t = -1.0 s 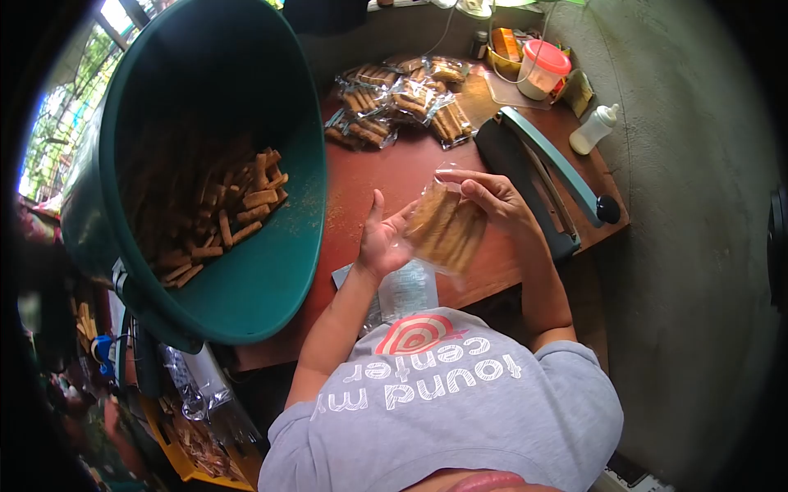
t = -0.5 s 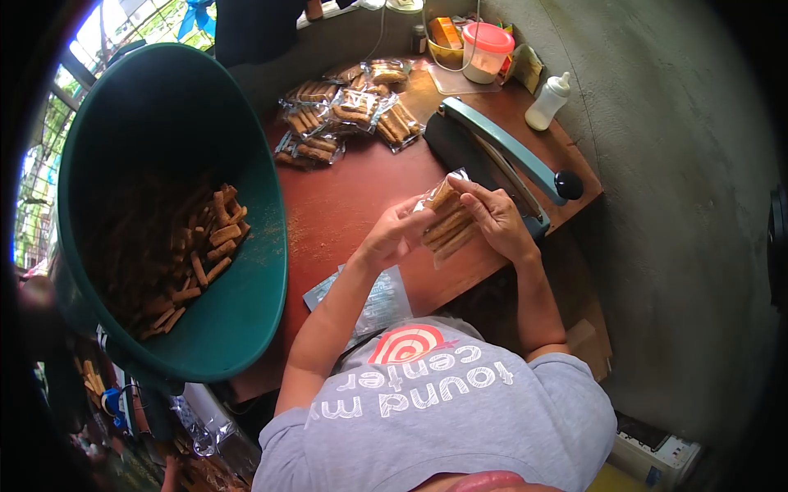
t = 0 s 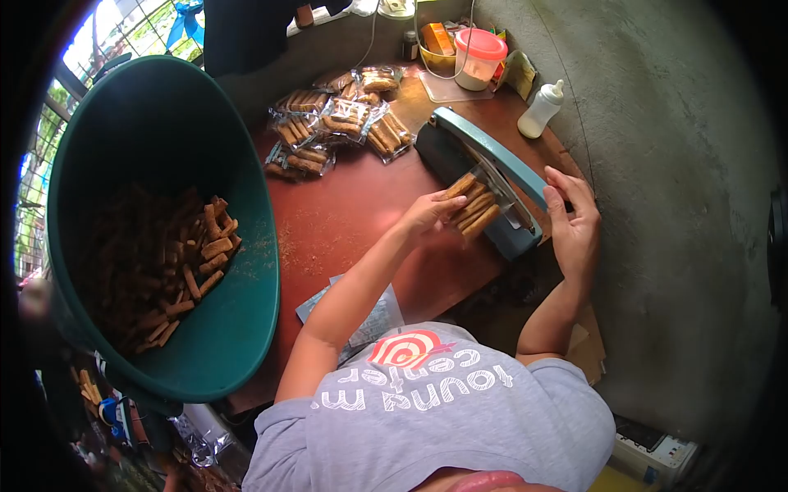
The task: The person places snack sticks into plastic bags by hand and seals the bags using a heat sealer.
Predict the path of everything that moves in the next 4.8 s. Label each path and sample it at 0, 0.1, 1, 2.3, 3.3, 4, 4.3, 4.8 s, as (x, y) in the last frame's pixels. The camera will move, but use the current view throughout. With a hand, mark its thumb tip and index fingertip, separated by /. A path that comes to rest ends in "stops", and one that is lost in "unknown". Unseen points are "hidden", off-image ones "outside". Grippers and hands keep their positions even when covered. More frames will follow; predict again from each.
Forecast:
clear bag filled with snack sticks: (473, 204) (476, 201) (474, 205) (379, 264) (333, 125) stops
empty clear plastic bag: hidden hidden hidden (346, 315) (347, 312) (286, 326) (279, 337) (301, 316)
left hand: (463, 197)/(469, 190) (464, 187)/(471, 185) (461, 189)/(468, 187) (331, 259)/(334, 249) (338, 276)/(335, 276) (277, 286)/(301, 295) (262, 306)/(283, 280) (300, 296)/(302, 276)
right hand: (551, 183)/(555, 164) (560, 169)/(562, 155) (535, 189)/(532, 178) (371, 256)/(373, 249) (355, 276)/(357, 266) (318, 287)/(332, 299) (277, 306)/(290, 293) (319, 286)/(321, 276)

